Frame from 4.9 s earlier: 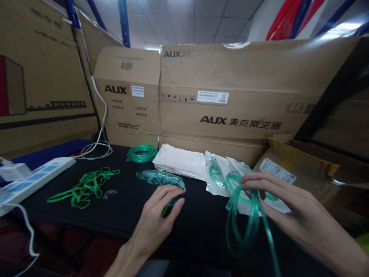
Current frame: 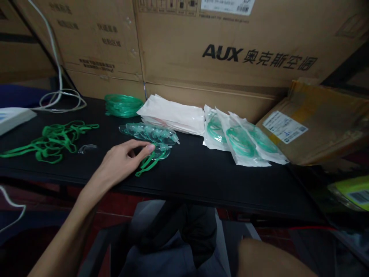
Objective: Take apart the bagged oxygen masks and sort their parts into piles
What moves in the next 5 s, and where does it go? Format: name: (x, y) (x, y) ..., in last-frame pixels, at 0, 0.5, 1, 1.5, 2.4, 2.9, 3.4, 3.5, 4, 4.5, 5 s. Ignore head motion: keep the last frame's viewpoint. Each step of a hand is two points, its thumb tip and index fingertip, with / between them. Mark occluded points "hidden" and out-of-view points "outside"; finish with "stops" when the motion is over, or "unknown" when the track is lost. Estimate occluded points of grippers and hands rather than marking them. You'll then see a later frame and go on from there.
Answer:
clear green oxygen mask: (159, 152) (158, 152) (158, 157) (179, 151) (196, 146) (185, 150) (187, 148) (192, 147) (186, 148) (185, 153) (186, 153)
green elastic strap: (146, 165) (152, 164) (151, 170) (170, 167) (186, 166) (180, 169) (185, 161) (185, 166) (173, 163) (174, 166) (170, 168)
small metal nose clip: hidden hidden hidden (175, 146) (192, 144) (179, 145) (183, 144) hidden hidden hidden hidden
left hand: (152, 147)/(148, 148) (156, 156)/(150, 148) (150, 156)/(157, 152) (166, 156)/(168, 141) (181, 176)/(175, 186) (182, 164)/(171, 178) (179, 166)/(177, 174) (178, 173)/(178, 179) (180, 159)/(178, 168) (176, 167)/(175, 176) (179, 163)/(175, 174)

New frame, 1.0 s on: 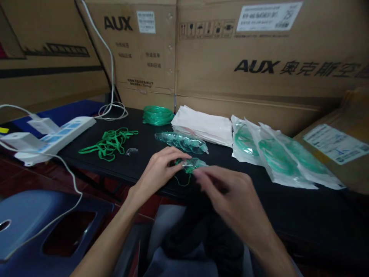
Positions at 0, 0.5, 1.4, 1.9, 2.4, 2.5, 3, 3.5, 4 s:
clear green oxygen mask: (193, 165) (215, 163) (233, 161) (222, 164) (225, 163) (229, 162) (224, 162) (223, 166) (225, 167)
green elastic strap: (183, 175) (202, 174) (220, 174) (212, 177) (217, 169) (217, 174) (205, 170) (206, 173) (202, 175)
small metal nose clip: hidden (209, 156) (226, 156) (214, 156) (218, 155) hidden hidden hidden hidden
left hand: (186, 163)/(191, 160) (200, 165)/(202, 151) (216, 186)/(211, 195) (217, 174)/(205, 186) (214, 176)/(212, 184) (213, 183)/(213, 189) (214, 170)/(211, 177) (211, 177)/(209, 185) (214, 173)/(209, 183)
right hand: (202, 174)/(200, 166) (214, 171)/(216, 156) (230, 165)/(234, 158) (220, 173)/(223, 160) (221, 171)/(227, 159) (226, 169)/(232, 158) (222, 171)/(229, 160) (216, 174)/(224, 161) (218, 174)/(227, 160)

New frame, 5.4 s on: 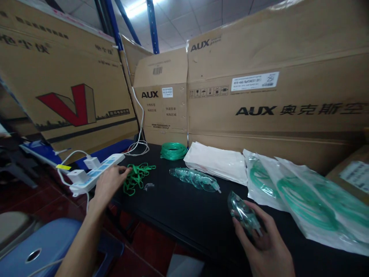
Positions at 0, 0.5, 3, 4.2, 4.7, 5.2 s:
clear green oxygen mask: (244, 214) (242, 211) (238, 214) (256, 223) (255, 225) (252, 228)
small metal nose clip: hidden hidden (228, 207) (244, 211) (244, 213) (240, 219)
left hand: (133, 167)/(129, 171) (181, 179)/(181, 186) (225, 203)/(226, 212) (242, 215)/(241, 218) (243, 217)/(242, 223) (240, 230)/(248, 215)
right hand: (236, 221)/(243, 204) (239, 216)/(242, 203) (271, 233)/(268, 218) (246, 215)/(242, 209) (245, 216)/(240, 211) (245, 216)/(245, 208)

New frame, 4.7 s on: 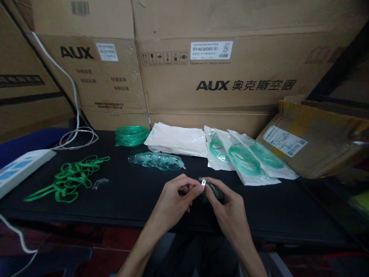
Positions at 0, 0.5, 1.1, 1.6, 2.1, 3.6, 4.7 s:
clear green oxygen mask: (212, 190) (210, 194) (205, 195) (206, 196) (204, 198) (202, 201) (200, 188)
small metal nose clip: (204, 183) (200, 190) (193, 191) (195, 194) (193, 195) (100, 186) hidden
left hand: (203, 187)/(202, 193) (201, 199)/(206, 184) (193, 199)/(200, 184) (196, 200)/(203, 191) (195, 205)/(202, 192) (103, 192)/(104, 173) (133, 172)/(135, 166)
right hand: (205, 186)/(201, 182) (204, 186)/(204, 178) (200, 200)/(198, 186) (202, 196)/(201, 190) (201, 197)/(199, 194) (201, 199)/(200, 193) (197, 189)/(200, 182)

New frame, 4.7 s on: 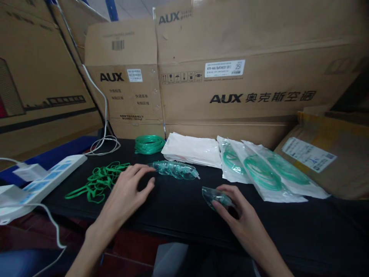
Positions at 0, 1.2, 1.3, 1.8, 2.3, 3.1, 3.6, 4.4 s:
clear green oxygen mask: (216, 199) (189, 171) (189, 171) (194, 172) hidden hidden hidden hidden
white and clear plastic pouch: (293, 173) (293, 173) (293, 173) (288, 166) (289, 153) (213, 146) (212, 141) (219, 157)
coiled green oxygen tubing: (292, 172) (292, 172) (292, 172) hidden hidden (223, 146) (223, 143) (231, 162)
clear green oxygen mask with strap: hidden hidden hidden hidden hidden hidden (202, 123) (211, 140)
left hand: (153, 179)/(154, 173) (182, 172)/(185, 162) (182, 173)/(185, 162) (178, 166)/(178, 166) (199, 172)/(202, 176) (224, 152)/(224, 154) (218, 162)/(214, 152) (201, 148)/(202, 154)
right hand: (214, 200)/(216, 192) (195, 175)/(189, 164) (195, 175)/(188, 163) (263, 165)/(267, 165) (309, 145)/(299, 147) (233, 178)/(223, 168) (254, 167)/(248, 166) (249, 168)/(246, 175)

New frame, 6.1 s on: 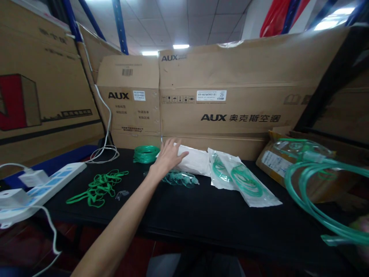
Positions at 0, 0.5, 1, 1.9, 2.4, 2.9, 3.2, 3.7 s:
coiled green oxygen tubing: hidden hidden (266, 228) (217, 213) (215, 216) (212, 222) (211, 223) (213, 218)
clear green oxygen mask with strap: hidden hidden (244, 182) (191, 204) (192, 202) (193, 204) (192, 205) (177, 206)
left hand: (186, 154)/(180, 140) (200, 167)/(190, 156) (204, 156)/(202, 150) (195, 209)/(201, 197) (197, 203)/(199, 201) (199, 206)/(199, 204) (197, 208)/(197, 203) (188, 207)/(185, 202)

